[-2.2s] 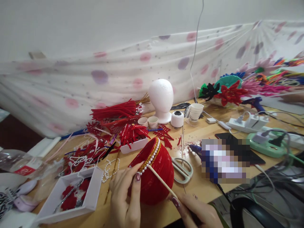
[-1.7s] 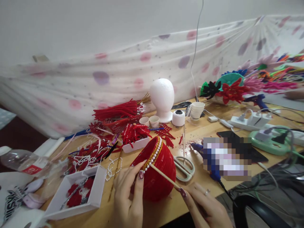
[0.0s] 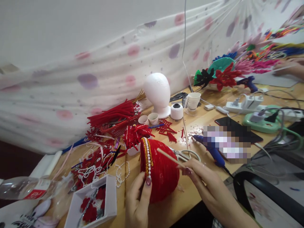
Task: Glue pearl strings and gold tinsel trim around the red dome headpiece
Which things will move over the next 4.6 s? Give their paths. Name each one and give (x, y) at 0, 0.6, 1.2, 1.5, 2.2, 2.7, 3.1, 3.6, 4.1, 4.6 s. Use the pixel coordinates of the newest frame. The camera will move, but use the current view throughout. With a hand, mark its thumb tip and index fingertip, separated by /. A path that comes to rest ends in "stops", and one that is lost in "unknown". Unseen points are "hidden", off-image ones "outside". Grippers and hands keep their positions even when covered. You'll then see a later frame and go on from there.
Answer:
red dome headpiece with pearl and gold trim: (159, 170) (153, 166) (154, 155) (153, 155) (144, 163) (145, 164) (148, 154) (149, 156) (151, 156) (150, 153)
wooden stick: (180, 163) (181, 150) (172, 138) (169, 140) (164, 150) (168, 149) (172, 147) (174, 149) (201, 144) (185, 137)
left hand: (147, 178)/(147, 171) (161, 180)/(157, 170) (174, 172)/(164, 161) (174, 174)/(163, 163) (158, 180)/(155, 171) (147, 174)/(149, 167) (155, 176)/(159, 171) (158, 178)/(161, 175) (154, 177)/(154, 172) (150, 172)/(150, 164)
right hand: (184, 169)/(180, 175) (175, 155)/(180, 152) (163, 157)/(171, 153) (161, 161)/(168, 155) (154, 171)/(157, 165) (156, 177)/(160, 167) (166, 174)/(166, 162) (168, 176)/(169, 164) (196, 138)/(192, 161) (178, 136)/(174, 149)

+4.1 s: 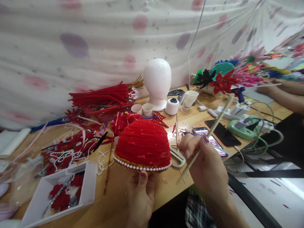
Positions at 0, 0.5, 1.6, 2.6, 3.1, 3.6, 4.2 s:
red dome headpiece with pearl and gold trim: (143, 146) (142, 143) (144, 138) (143, 137) (141, 136) (146, 140) (142, 151)
wooden stick: (205, 139) (184, 129) (184, 123) (182, 126) (182, 127) (193, 122) (171, 134)
left hand: (144, 168)/(143, 163) (141, 162)/(140, 155) (143, 155)/(140, 149) (140, 152)/(138, 150) (138, 151)/(132, 146) (147, 156)/(140, 148) (170, 185)/(175, 182)
right hand: (201, 133)/(190, 156) (179, 128)/(170, 142) (181, 125)/(171, 140) (176, 129)/(171, 142) (179, 131)/(172, 143) (188, 129)/(185, 147) (161, 139)/(158, 129)

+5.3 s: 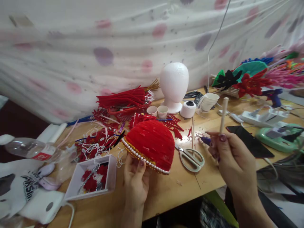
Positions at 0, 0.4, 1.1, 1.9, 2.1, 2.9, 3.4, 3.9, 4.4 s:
red dome headpiece with pearl and gold trim: (151, 145) (140, 145) (151, 144) (148, 143) (147, 144) stops
wooden stick: (221, 130) (180, 140) (181, 147) (183, 162) stops
left hand: (144, 159)/(137, 150) (127, 159)/(120, 150) (155, 156)/(147, 148) (145, 153)/(138, 148) (142, 156)/(135, 150) (142, 156)/(135, 150) (143, 158)/(135, 153) (145, 159)/(134, 153) (143, 158)/(134, 151)
right hand: (214, 137)/(204, 136) (180, 141)/(178, 134) (169, 155)/(168, 157) unknown

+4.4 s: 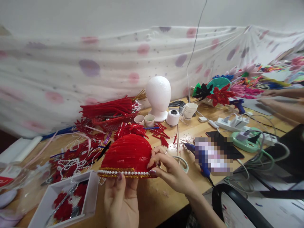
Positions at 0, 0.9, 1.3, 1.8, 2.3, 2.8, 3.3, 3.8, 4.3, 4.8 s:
red dome headpiece with pearl and gold trim: (128, 156) (129, 159) (131, 158) (130, 158) (129, 160) (129, 157) (129, 158) (132, 158) (135, 157) (136, 157)
left hand: (123, 171)/(116, 163) (122, 173)/(115, 167) (123, 171)/(114, 167) (125, 172)/(117, 168) (123, 169)/(115, 166) (116, 170)/(110, 163) (113, 172)/(109, 166) (121, 169)/(113, 162) (133, 163)/(120, 154) (133, 164)/(120, 154)
right hand: (149, 169)/(149, 171) (147, 170)/(150, 176) (156, 162)/(157, 168) (161, 158)/(160, 157) (166, 155)/(166, 158) (169, 152)/(169, 166) (153, 162)/(154, 167) (153, 172)/(149, 172) (155, 168)/(150, 175) (163, 162)/(161, 167)

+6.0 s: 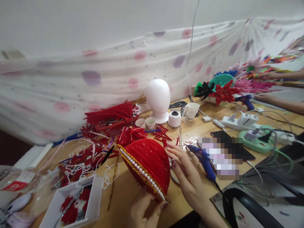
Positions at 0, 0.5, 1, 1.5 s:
red dome headpiece with pearl and gold trim: (147, 167) (148, 167) (132, 174) (131, 182)
right hand: (175, 163)/(166, 154) (169, 172)/(163, 148) (156, 163)/(149, 144) (146, 174)/(141, 181)

